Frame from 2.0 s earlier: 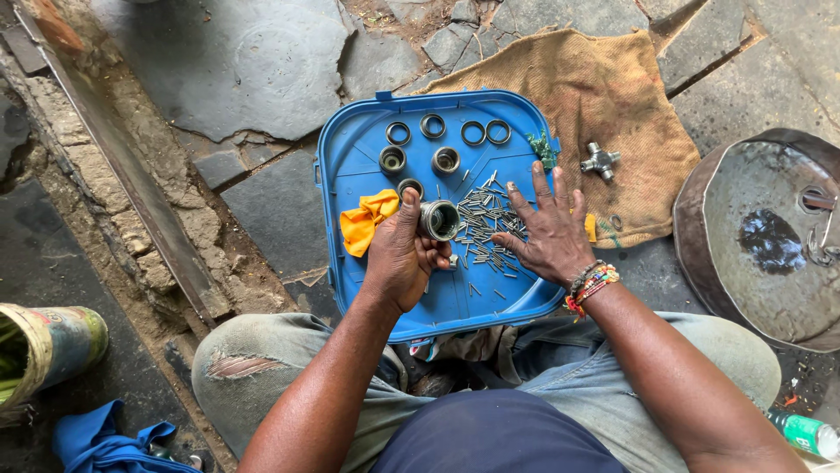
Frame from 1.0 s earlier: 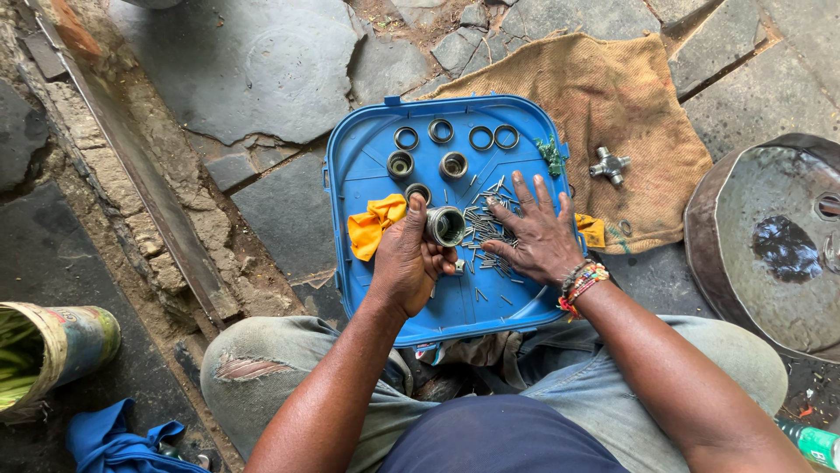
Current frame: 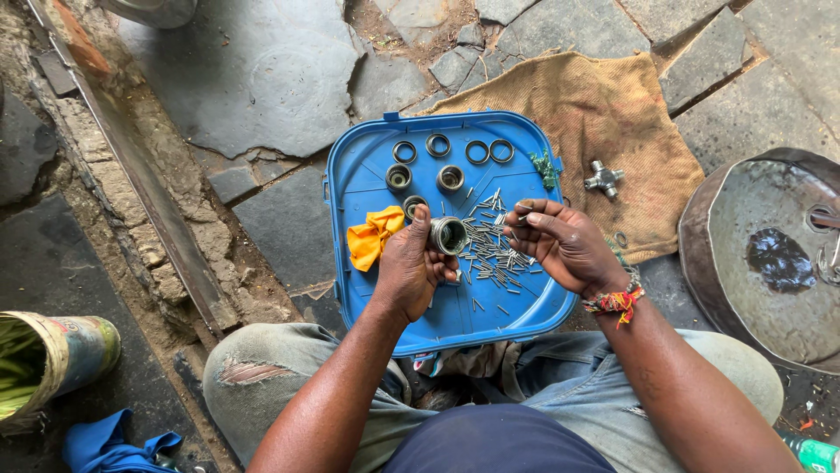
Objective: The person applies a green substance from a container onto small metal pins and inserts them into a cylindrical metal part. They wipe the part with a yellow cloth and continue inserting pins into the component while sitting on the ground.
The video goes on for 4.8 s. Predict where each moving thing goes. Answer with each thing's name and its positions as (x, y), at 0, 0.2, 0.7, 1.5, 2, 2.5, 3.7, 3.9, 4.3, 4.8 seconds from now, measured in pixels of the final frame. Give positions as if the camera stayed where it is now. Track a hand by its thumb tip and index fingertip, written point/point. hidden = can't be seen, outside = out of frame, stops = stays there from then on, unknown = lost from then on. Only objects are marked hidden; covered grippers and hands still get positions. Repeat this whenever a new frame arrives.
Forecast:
cylindrical metal bearing cup: (448, 235) (447, 235) (449, 235) (450, 239) (458, 243) (460, 244) (467, 244) stops
small bunch of metal pins: (521, 218) (517, 225) (505, 233) (499, 236) (492, 244) (492, 242) (489, 241) (488, 243) stops
left hand: (418, 210)/(448, 232) (418, 211)/(447, 233) (419, 210)/(447, 232) (425, 212)/(449, 234) (440, 222)/(461, 232) (444, 223)/(462, 232) (454, 232)/(463, 229) stops
right hand: (534, 215)/(520, 209) (531, 211)/(513, 220) (520, 227)/(503, 225) (514, 235)/(503, 225) (508, 243)/(494, 233) (507, 243)/(497, 229) (508, 239)/(499, 231) (506, 242)/(497, 231) (507, 241)/(498, 232) (497, 243)/(497, 237)

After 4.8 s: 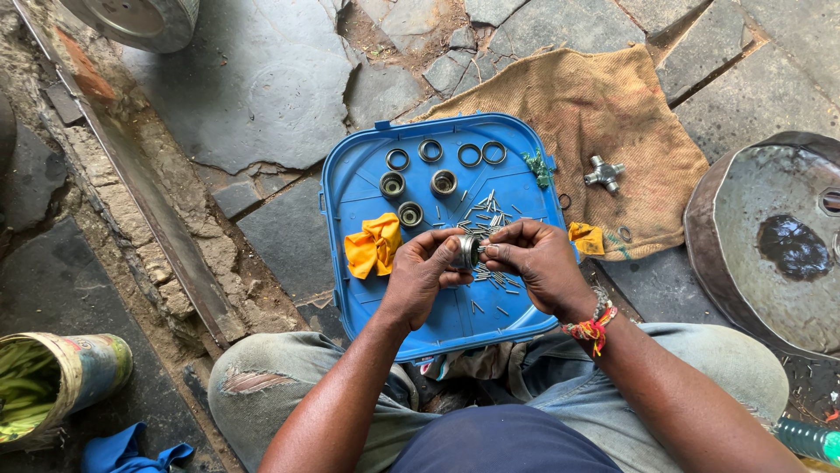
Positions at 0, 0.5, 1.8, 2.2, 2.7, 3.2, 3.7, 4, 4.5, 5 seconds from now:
cylindrical metal bearing cup: (466, 252) (465, 255) (461, 250) (459, 255) (449, 239) (452, 242) (440, 231) stops
left hand: (453, 240)/(463, 235) (456, 243)/(465, 237) (444, 232)/(464, 236) (445, 235)/(465, 240) (426, 217)/(454, 225) (431, 222)/(456, 229) (417, 215)/(438, 227) stops
right hand: (494, 247)/(494, 240) (483, 249)/(488, 245) (482, 272)/(469, 250) (483, 276)/(470, 259) (489, 278)/(471, 245) (494, 272)/(475, 248) (532, 223)/(533, 199) (520, 228)/(537, 189) (519, 218)/(541, 174) (561, 198)/(556, 177)

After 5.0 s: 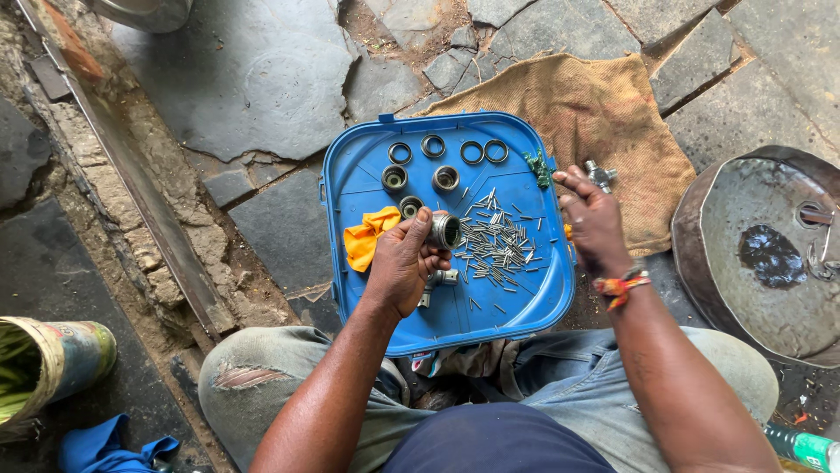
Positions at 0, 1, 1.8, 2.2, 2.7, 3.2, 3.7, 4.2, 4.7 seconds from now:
cylindrical metal bearing cup: (445, 231) (446, 230) (444, 233) (446, 234) (448, 233) (450, 237) (455, 240) (463, 248) (462, 251)
small bunch of metal pins: hidden hidden hidden (523, 205) (509, 217) (498, 222) (480, 239) (477, 244) (478, 247)
left hand: (421, 212)/(444, 222) (421, 212)/(446, 220) (422, 213)/(447, 223) (424, 214)/(450, 225) (427, 215)/(452, 224) (430, 217)/(454, 223) (438, 222)/(457, 225) (450, 233)/(463, 233) (448, 233)/(463, 235)
right hand: (562, 198)/(557, 177) (483, 243)/(501, 193) (514, 212)/(514, 189) (541, 192)/(520, 205) (523, 206)/(506, 215) (513, 222)/(501, 216) (500, 236)/(492, 232) (483, 246)/(483, 244) (485, 248)/(486, 245)

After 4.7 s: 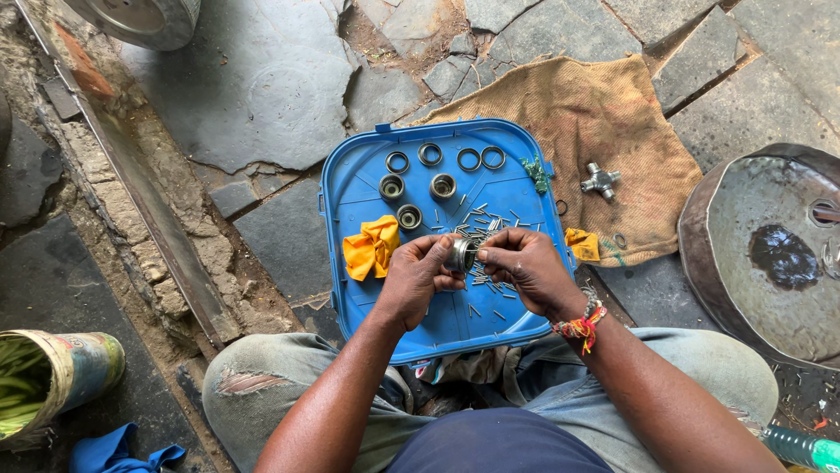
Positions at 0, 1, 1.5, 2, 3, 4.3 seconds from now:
small bunch of metal pins: (476, 252) (474, 254) (475, 254) (477, 255) (490, 236) (475, 249)
right hand: (483, 253)/(484, 251) (477, 257)/(479, 254) (472, 258)/(475, 259) (478, 258)/(476, 255) (503, 234)/(488, 231) (483, 250)/(478, 247)

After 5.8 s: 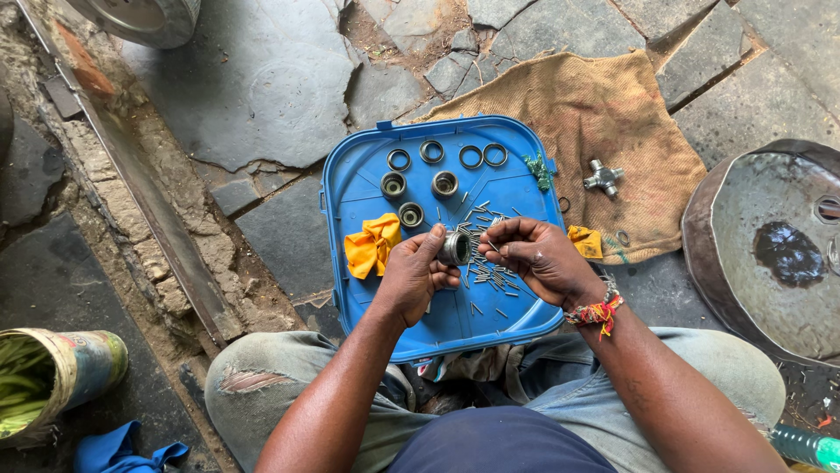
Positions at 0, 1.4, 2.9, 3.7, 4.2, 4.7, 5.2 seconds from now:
cylindrical metal bearing cup: (455, 248) (461, 254) (456, 253) (439, 236) stops
left hand: (437, 228)/(452, 242) (444, 232)/(457, 248) (443, 228)/(455, 249) (418, 215)/(435, 234) stops
right hand: (502, 249)/(491, 235) (484, 247)/(487, 239) (480, 271)/(468, 252) (521, 219)/(550, 178) (527, 215)/(547, 181) (511, 234)/(516, 203) (525, 211)/(520, 204)

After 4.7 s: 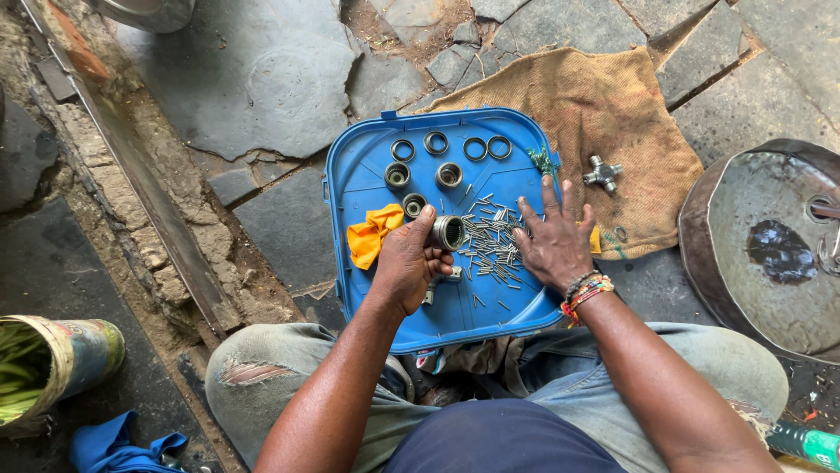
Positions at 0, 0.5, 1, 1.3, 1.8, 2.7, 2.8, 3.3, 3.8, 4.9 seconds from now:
cylindrical metal bearing cup: (448, 233) (448, 229) (457, 231) (461, 228) (464, 232) (472, 241) (476, 245) (474, 239) (475, 239) (468, 224)
small bunch of metal pins: hidden (523, 205) (502, 213) (503, 211) (486, 228) (487, 231) (487, 231) (487, 233) (489, 231) (485, 214)
left hand: (427, 209)/(445, 229) (429, 208)/(446, 230) (443, 210)/(457, 227) (447, 209)/(462, 224) (453, 213)/(462, 225) (468, 227)/(472, 238) (473, 229)/(476, 241) (468, 216)/(475, 233) (467, 216)/(475, 236) (457, 207)/(467, 218)
right hand: (517, 232)/(522, 200) (531, 208)/(527, 201) (510, 224)/(503, 223) (505, 227)/(500, 223) (494, 231)/(491, 228) (488, 235)/(493, 234) (492, 238)/(496, 237) (491, 235)/(492, 236) (487, 233)/(491, 234) (489, 223)/(487, 213)

